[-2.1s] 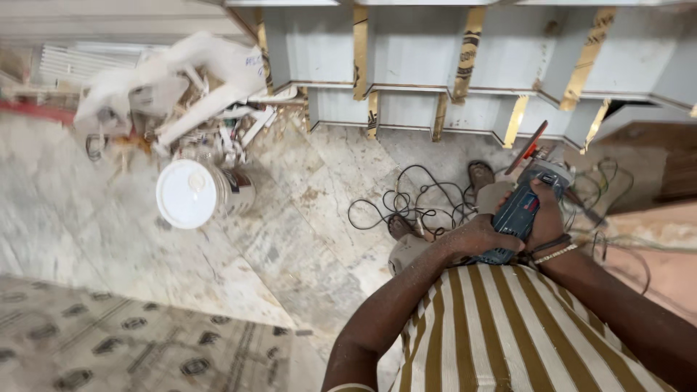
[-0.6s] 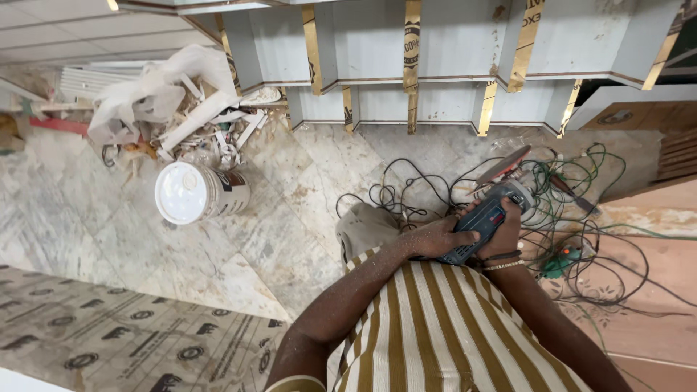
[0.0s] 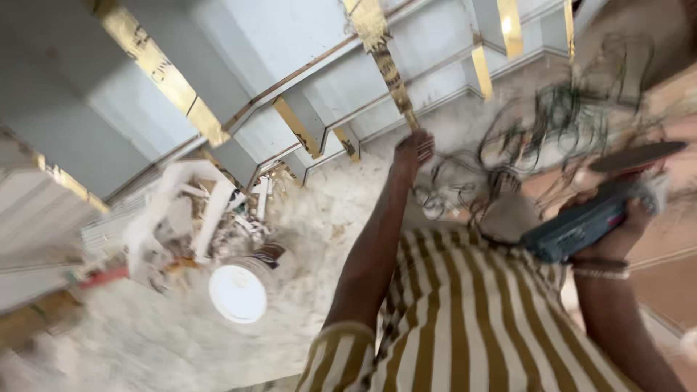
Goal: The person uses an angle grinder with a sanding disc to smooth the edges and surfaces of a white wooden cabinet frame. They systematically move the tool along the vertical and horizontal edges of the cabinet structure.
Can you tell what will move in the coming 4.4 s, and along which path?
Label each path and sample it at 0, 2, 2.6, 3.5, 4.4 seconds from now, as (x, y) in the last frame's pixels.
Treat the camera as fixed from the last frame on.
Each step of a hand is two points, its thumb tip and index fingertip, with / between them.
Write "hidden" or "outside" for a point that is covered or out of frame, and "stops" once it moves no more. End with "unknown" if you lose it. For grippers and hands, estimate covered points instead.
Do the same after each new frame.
blue angle grinder with sanding disc: (604, 207) (584, 180) (654, 256) (473, 209) (522, 208)
left hand: (420, 139)/(428, 139) (420, 209)/(429, 211) (562, 282)/(543, 252) (433, 254)/(443, 224) (471, 242)/(482, 220)
right hand: (630, 209)/(607, 190) (590, 168)/(552, 170) (688, 261)/(654, 223) (489, 212)/(464, 194) (534, 216)/(513, 192)

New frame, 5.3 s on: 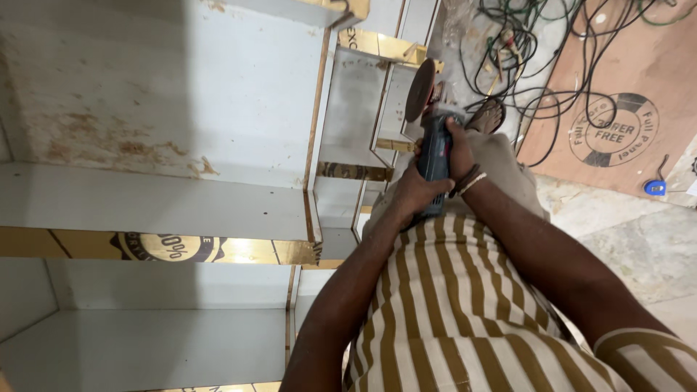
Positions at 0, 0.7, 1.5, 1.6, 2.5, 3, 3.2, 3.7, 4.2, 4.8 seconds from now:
left hand: (452, 185)/(425, 159) (448, 196)/(420, 165) (449, 186)/(419, 155) (447, 184)/(417, 154) (442, 180)/(414, 157) stops
right hand: (452, 119)/(423, 134) (459, 132)/(427, 137) (457, 130)/(427, 134) (455, 129)/(426, 131) (446, 125)/(421, 124) stops

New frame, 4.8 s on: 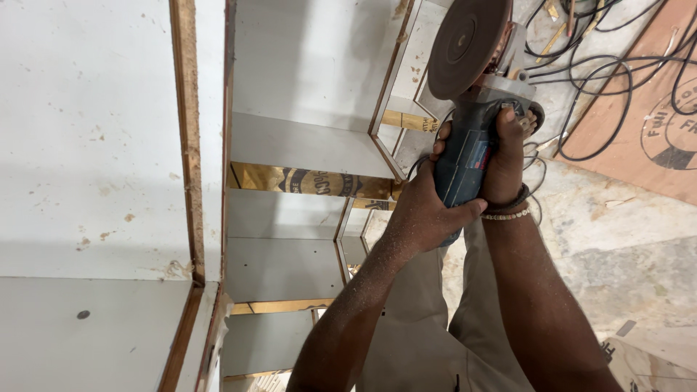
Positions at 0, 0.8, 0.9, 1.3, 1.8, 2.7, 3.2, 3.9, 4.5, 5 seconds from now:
blue angle grinder with sanding disc: (477, 117) (478, 123) (479, 122) (477, 119) (475, 117) (480, 149) (492, 160) (482, 134) (480, 122) (483, 117)
left hand: (484, 208)/(434, 156) (488, 212)/(437, 152) (488, 210)/(436, 152) (488, 207)/(441, 151) (485, 204)/(439, 151) (488, 232)/(441, 174) (497, 247)/(450, 185) (489, 222)/(454, 178) (492, 212)/(450, 165) (494, 208)/(452, 162)
right hand: (516, 113)/(456, 112) (515, 118)/(459, 111) (516, 117)/(460, 110) (516, 111)/(458, 111) (513, 109)/(455, 109) (515, 146)/(460, 142) (526, 162)/(470, 157) (513, 136)/(454, 142) (514, 119)/(459, 113) (518, 112)/(461, 112)

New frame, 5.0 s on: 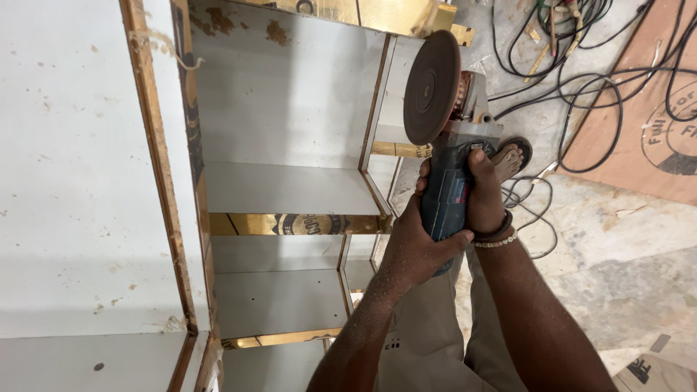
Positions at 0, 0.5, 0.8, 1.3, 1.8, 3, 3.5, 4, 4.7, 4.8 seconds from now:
blue angle grinder with sanding disc: (453, 155) (458, 185) (474, 204) (429, 219) (342, 203) (388, 151) (384, 147) (377, 144) (376, 157) (377, 157)
left hand: (471, 238)/(433, 195) (472, 266)/(441, 222) (481, 293)/(469, 258) (453, 301)/(415, 258) (385, 288)/(356, 251) (395, 245)/(365, 209) (392, 243)/(361, 204) (383, 241)/(356, 207) (384, 253)/(354, 226) (386, 251)/(355, 223)
right hand: (480, 152)/(433, 151) (492, 185)/(440, 179) (515, 197)/(451, 191) (411, 251)/(407, 229) (318, 245)/(325, 217) (362, 196)/(354, 176) (359, 190)/(352, 172) (352, 185)/(344, 173) (349, 197)/(343, 190) (350, 194)/(344, 187)

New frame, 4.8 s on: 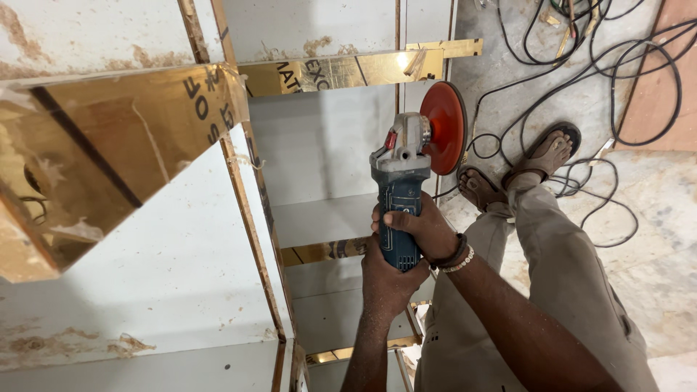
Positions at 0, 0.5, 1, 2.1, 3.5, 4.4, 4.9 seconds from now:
blue angle grinder with sanding disc: (404, 180) (402, 174) (381, 187) (376, 184) (391, 195) (646, 223) outside
left hand: (427, 260)/(397, 239) (424, 256)/(398, 229) (413, 257)/(398, 234) (408, 257)/(390, 236) (428, 266)/(413, 246) (585, 305)/(576, 291) (439, 70)/(419, 91)
right hand: (385, 217)/(381, 210) (382, 211)/(378, 204) (366, 215)/(365, 197) (364, 213)/(363, 193) (379, 222)/(379, 212) (637, 248)/(593, 225) outside

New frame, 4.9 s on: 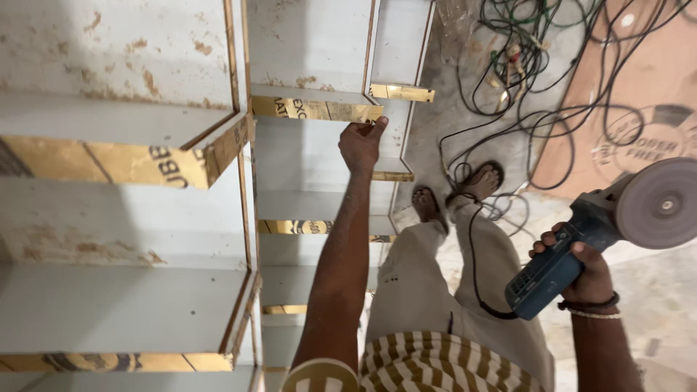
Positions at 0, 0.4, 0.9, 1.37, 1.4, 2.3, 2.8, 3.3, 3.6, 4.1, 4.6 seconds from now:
blue angle grinder with sanding disc: (594, 231) (638, 220) outside outside outside outside (471, 3) (407, 82) (435, 87) (418, 56) (413, 23)
left hand: (385, 119)/(373, 128) (375, 144)/(390, 148) (630, 317)/(598, 253) (671, 339)/(693, 277) (669, 335)/(690, 274) outside outside outside outside outside outside
right hand: (577, 247)/(557, 234) (611, 241)/(588, 226) (670, 213)/(656, 205) outside outside outside (488, 26)/(489, 26) (419, 86)/(435, 86) (453, 79)/(469, 75) (451, 44)/(450, 44) (451, 9)/(445, 6)

